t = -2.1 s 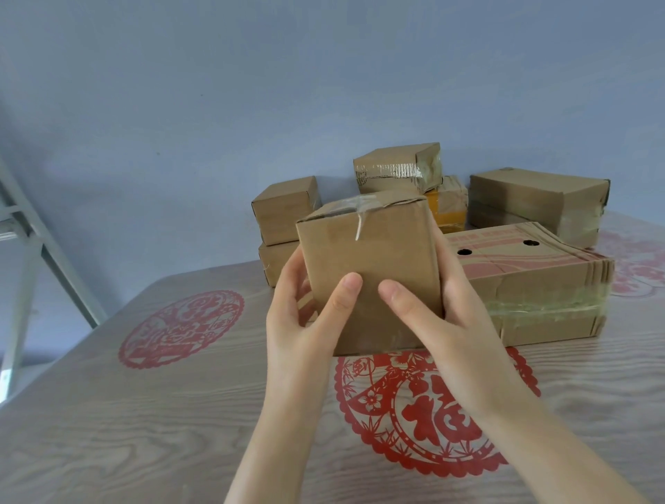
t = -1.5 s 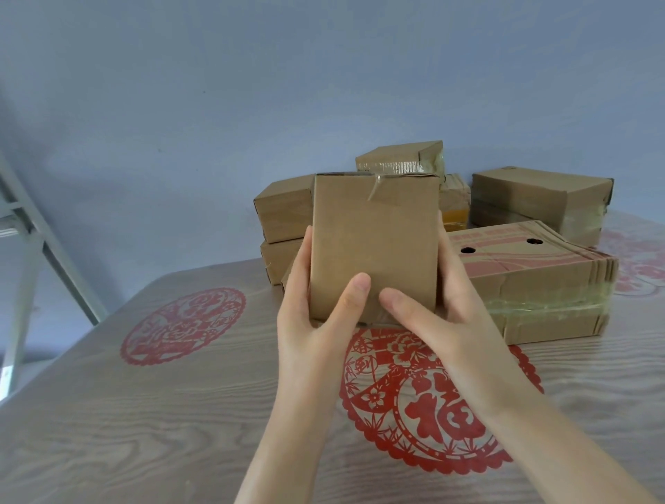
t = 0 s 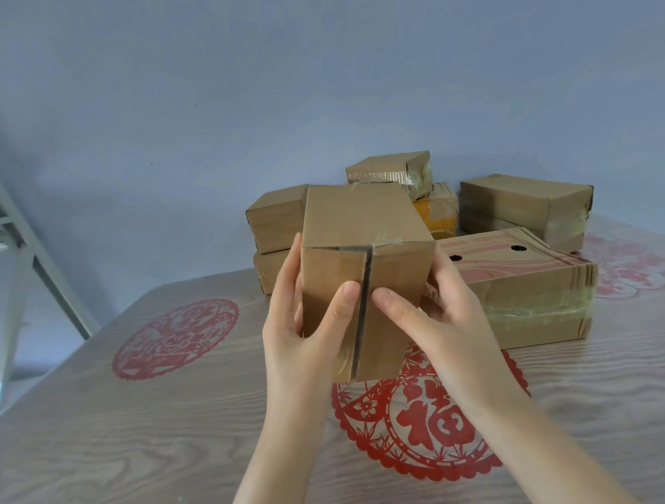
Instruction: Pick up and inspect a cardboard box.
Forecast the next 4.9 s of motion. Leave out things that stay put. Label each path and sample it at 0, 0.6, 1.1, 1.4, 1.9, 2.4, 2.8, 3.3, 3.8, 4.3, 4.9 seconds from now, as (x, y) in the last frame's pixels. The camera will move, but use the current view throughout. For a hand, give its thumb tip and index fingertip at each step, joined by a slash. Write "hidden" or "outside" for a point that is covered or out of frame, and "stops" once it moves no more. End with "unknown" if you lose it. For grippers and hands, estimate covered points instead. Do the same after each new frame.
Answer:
small cardboard box with white shipping label: (366, 272) (371, 285) (364, 279) (377, 277) (366, 263) (360, 253) (363, 259) (361, 272) (369, 277) (358, 271) (374, 268)
left hand: (359, 296)/(313, 240) (388, 289)/(323, 245) (371, 295)/(317, 259) (379, 304)/(324, 247) (393, 298)/(333, 244) (371, 301)/(318, 240) (360, 304)/(314, 239) (364, 301)/(302, 235) (368, 303)/(339, 255) (354, 294)/(324, 255) (370, 301)/(330, 253)
right hand: (376, 295)/(393, 230) (386, 284)/(414, 215) (371, 296)/(406, 223) (382, 288)/(409, 224) (379, 295)/(409, 217) (373, 293)/(413, 213) (387, 300)/(420, 214) (374, 305)/(408, 210) (386, 291)/(416, 211) (368, 292)/(414, 203) (374, 292)/(409, 215)

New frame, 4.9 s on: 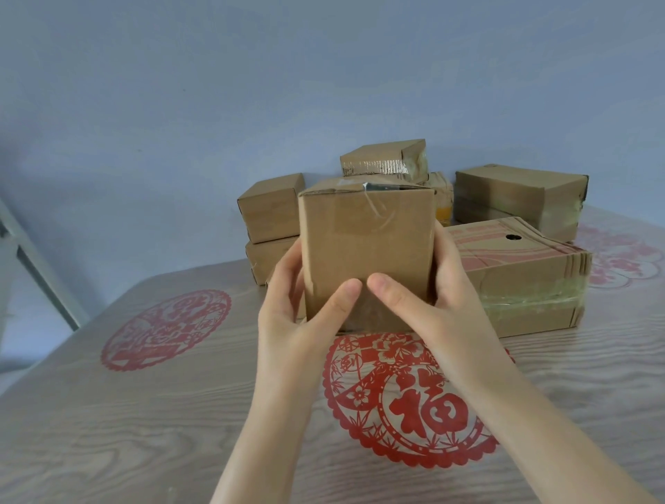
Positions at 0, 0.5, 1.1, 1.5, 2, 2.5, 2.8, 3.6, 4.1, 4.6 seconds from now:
small cardboard box with white shipping label: (368, 255) (348, 241) (339, 227) (346, 217) (354, 246) (355, 254) (369, 255) (371, 240) (353, 227) (361, 224)
left hand: (363, 289)/(322, 240) (350, 288)/(310, 236) (355, 284)/(314, 235) (362, 291)/(295, 215) (363, 275)/(305, 227) (355, 291)/(305, 230) (374, 301)/(299, 221) (364, 289)/(307, 218) (349, 288)/(310, 236) (364, 293)/(314, 232)
right hand: (367, 279)/(403, 201) (371, 280)/(401, 196) (363, 291)/(397, 198) (366, 279)/(396, 197) (382, 277)/(403, 204) (385, 277)/(406, 198) (377, 268)/(404, 210) (388, 274)/(399, 210) (381, 279)/(391, 208) (381, 288)/(390, 214)

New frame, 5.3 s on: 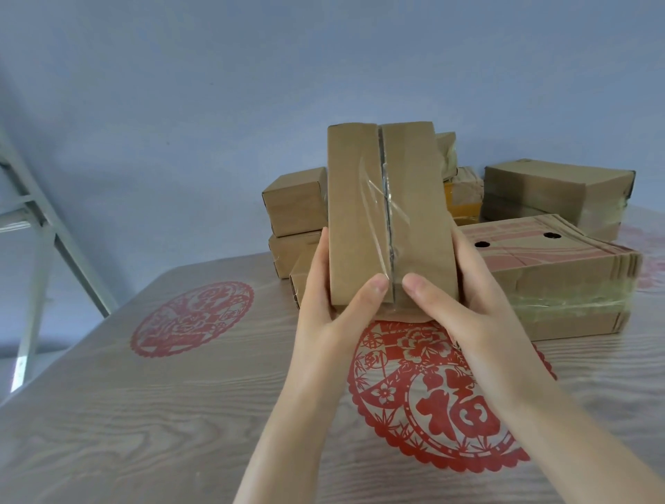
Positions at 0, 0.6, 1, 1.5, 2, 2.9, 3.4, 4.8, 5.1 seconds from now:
small cardboard box with white shipping label: (390, 221) (388, 240) (388, 255) (396, 255) (368, 258) (357, 243) (365, 226) (387, 270) (381, 264)
left hand: (390, 286)/(350, 227) (386, 272)/(344, 227) (390, 260)/(340, 234) (378, 278)/(337, 225) (336, 263)/(266, 222) (354, 265)/(318, 233) (345, 269)/(329, 230) (367, 275)/(326, 235) (378, 264)/(330, 236)
right hand: (399, 275)/(421, 205) (408, 284)/(432, 198) (414, 286)/(426, 207) (401, 274)/(462, 181) (382, 303)/(425, 229) (392, 305)/(413, 230) (401, 284)/(434, 188) (411, 268)/(440, 211) (419, 271)/(450, 190)

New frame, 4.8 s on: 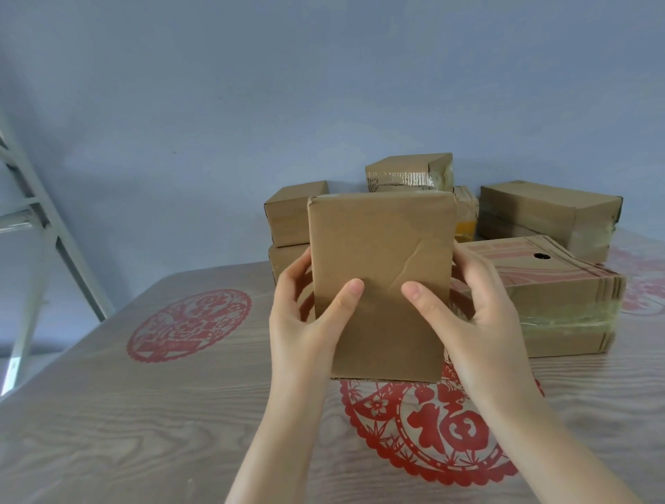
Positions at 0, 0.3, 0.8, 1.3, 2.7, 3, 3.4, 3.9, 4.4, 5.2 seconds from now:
small cardboard box with white shipping label: (382, 285) (377, 279) (376, 269) (368, 253) (384, 261) (384, 268) (382, 251) (376, 263) (378, 269) (371, 263)
left hand: (363, 289)/(325, 249) (374, 279)/(329, 250) (358, 289)/(339, 266) (358, 277)/(329, 275) (374, 297)/(335, 252) (373, 292)/(319, 247) (367, 302)/(331, 244) (367, 290)/(342, 236) (375, 293)/(327, 231) (328, 281)/(307, 257)
right hand: (405, 284)/(434, 230) (412, 287)/(443, 211) (404, 292)/(442, 231) (390, 299)/(428, 226) (394, 289)/(419, 232) (399, 301)/(411, 257) (399, 297)/(421, 253) (422, 281)/(442, 236) (399, 300)/(411, 265) (395, 297)/(425, 256)

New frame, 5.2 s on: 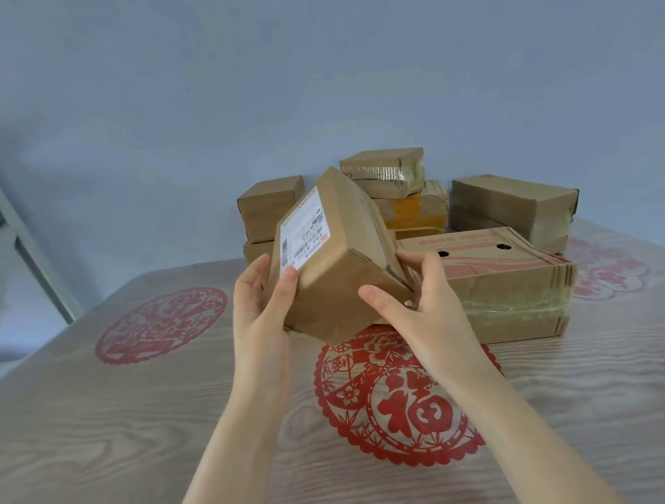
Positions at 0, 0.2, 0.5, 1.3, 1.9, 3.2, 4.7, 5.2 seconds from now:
small cardboard box with white shipping label: (338, 257) (335, 259) (333, 259) (288, 213) (369, 81) (212, 84) (125, 253) (143, 264)
left hand: (294, 275)/(276, 252) (315, 283)/(292, 256) (313, 286)/(283, 249) (292, 240)/(248, 233) (307, 10)/(262, 91) (116, 45)/(169, 120) (86, 253)/(94, 268) (111, 267)/(118, 279)
right hand: (360, 290)/(390, 249) (360, 292)/(386, 259) (364, 291)/(374, 267) (352, 255)/(357, 260) (403, 54)/(413, 93) (145, 45)/(233, 109) (125, 239)/(146, 255) (144, 251)/(157, 264)

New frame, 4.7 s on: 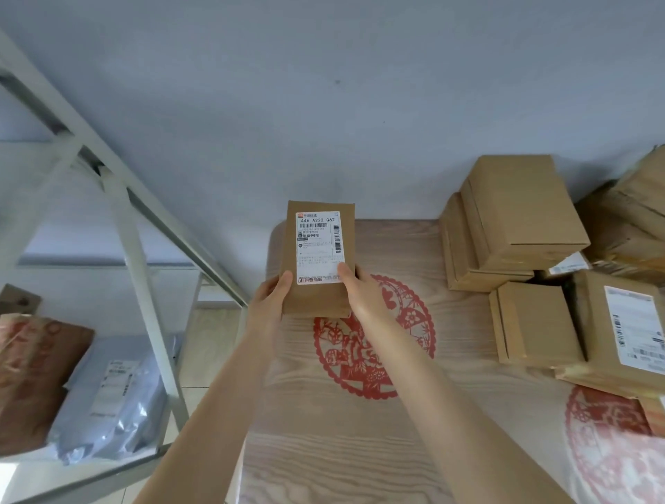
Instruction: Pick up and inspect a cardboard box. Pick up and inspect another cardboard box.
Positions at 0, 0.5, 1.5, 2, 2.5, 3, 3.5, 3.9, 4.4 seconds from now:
small cardboard box with white shipping label: (318, 256) (312, 243) stops
plain brown cardboard box: (523, 213) (523, 213) (523, 213) (523, 213) (523, 213) (532, 213) (552, 203) outside outside
left hand: (291, 273)/(288, 275) (289, 258)/(287, 261) (294, 223)/(279, 225) (409, 265)/(373, 239) (575, 248)/(503, 242) (527, 230)/(478, 236) (560, 227)/(497, 233) outside/(599, 242) outside
right hand: (340, 261)/(345, 261) (329, 245)/(331, 247) (385, 234)/(378, 240) (557, 264)/(509, 255) outside/(641, 235) (602, 224)/(574, 227) (622, 225)/(598, 216) outside outside

